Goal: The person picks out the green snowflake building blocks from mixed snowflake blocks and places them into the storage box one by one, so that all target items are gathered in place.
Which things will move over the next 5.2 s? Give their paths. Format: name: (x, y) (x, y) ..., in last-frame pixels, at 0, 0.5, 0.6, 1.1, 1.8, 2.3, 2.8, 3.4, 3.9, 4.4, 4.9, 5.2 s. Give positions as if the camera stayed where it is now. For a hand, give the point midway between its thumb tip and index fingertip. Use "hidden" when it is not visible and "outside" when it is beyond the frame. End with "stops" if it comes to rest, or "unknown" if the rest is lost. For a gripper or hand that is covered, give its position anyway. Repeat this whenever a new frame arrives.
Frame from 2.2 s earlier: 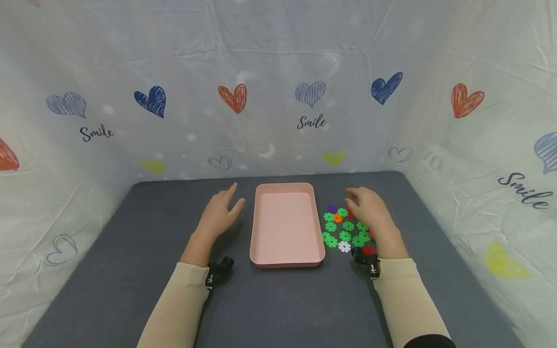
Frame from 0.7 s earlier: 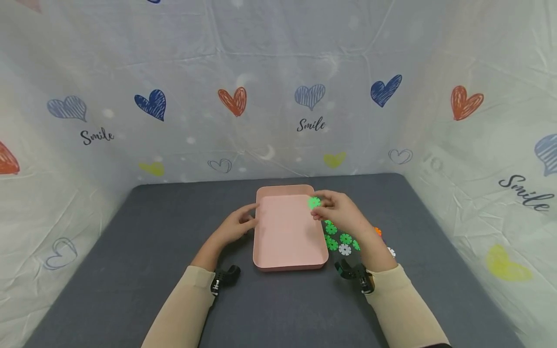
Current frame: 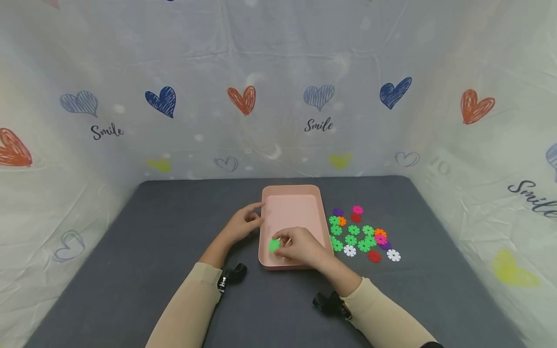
green snowflake block: (274, 246) (271, 260) stops
green snowflake block: (334, 220) (334, 220) (334, 220) (334, 220) (335, 215) (298, 216) (277, 238) (270, 247) stops
green snowflake block: (336, 230) (336, 230) (336, 230) (336, 230) (336, 230) (336, 230) (336, 230) (336, 230) (336, 230) (332, 228) (302, 208) (274, 224)
right hand: (271, 247) (272, 257) (273, 253) (320, 208) (332, 215) (297, 214) (274, 239) (275, 236) (332, 220) (335, 231) (298, 209) (271, 223)

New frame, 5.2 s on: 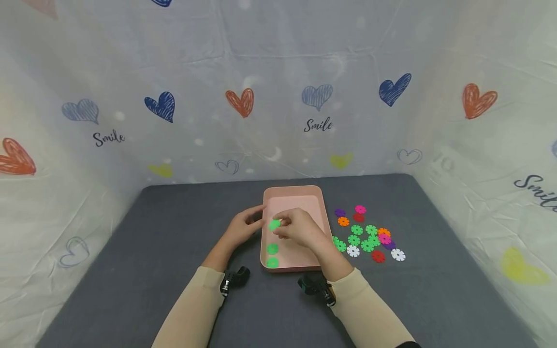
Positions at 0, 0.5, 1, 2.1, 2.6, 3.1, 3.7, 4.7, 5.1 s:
green snowflake block: (336, 241) (336, 241) (336, 241) hidden (328, 204) (283, 203) (272, 222) stops
right hand: (272, 225) (268, 233) (272, 220) (335, 239) (323, 205) (281, 203) (271, 221) (339, 213) (355, 231)

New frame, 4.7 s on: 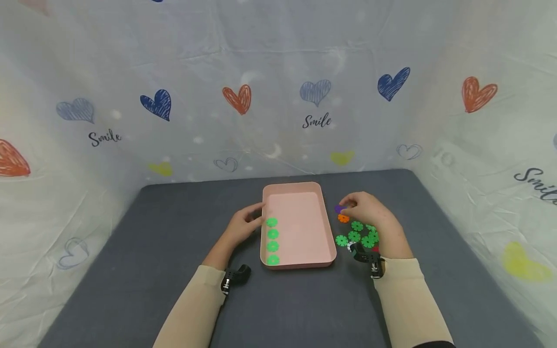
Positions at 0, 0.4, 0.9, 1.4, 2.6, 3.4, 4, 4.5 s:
green snowflake block: (357, 226) (355, 222) (350, 205) (305, 188) (271, 213) stops
green snowflake block: (371, 227) (371, 227) (371, 227) (371, 227) (371, 227) (371, 227) (366, 212) (315, 212)
right hand: (339, 210) (355, 227) (343, 207) (303, 187) (272, 203) (370, 222) (362, 217) (312, 213)

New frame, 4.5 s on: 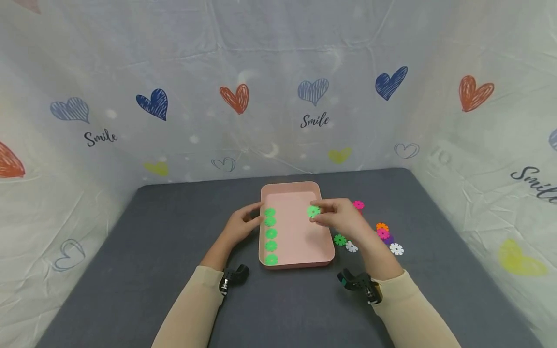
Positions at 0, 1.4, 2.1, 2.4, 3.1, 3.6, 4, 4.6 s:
green snowflake block: (313, 212) (285, 259) stops
green snowflake block: (340, 240) (338, 239) (337, 212) (306, 216) (284, 244) stops
green snowflake block: (352, 235) (352, 235) (352, 235) (352, 235) (352, 235) (353, 236) (354, 237) (337, 211)
right hand: (310, 212) (340, 241) (331, 215) (304, 217) (282, 243) (311, 217) (350, 235) (335, 208)

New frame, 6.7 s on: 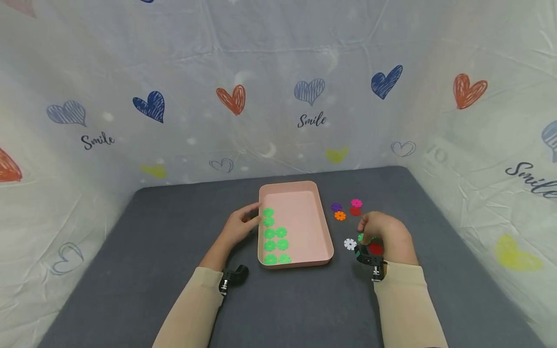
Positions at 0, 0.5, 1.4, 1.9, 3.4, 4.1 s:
green snowflake block: (361, 238) (329, 228) (279, 212) (279, 220) stops
green snowflake block: (370, 234) (370, 234) (370, 234) (370, 234) (352, 217) (282, 204)
right hand: (361, 238) (357, 229) (274, 214) (277, 218) (346, 215) (282, 205)

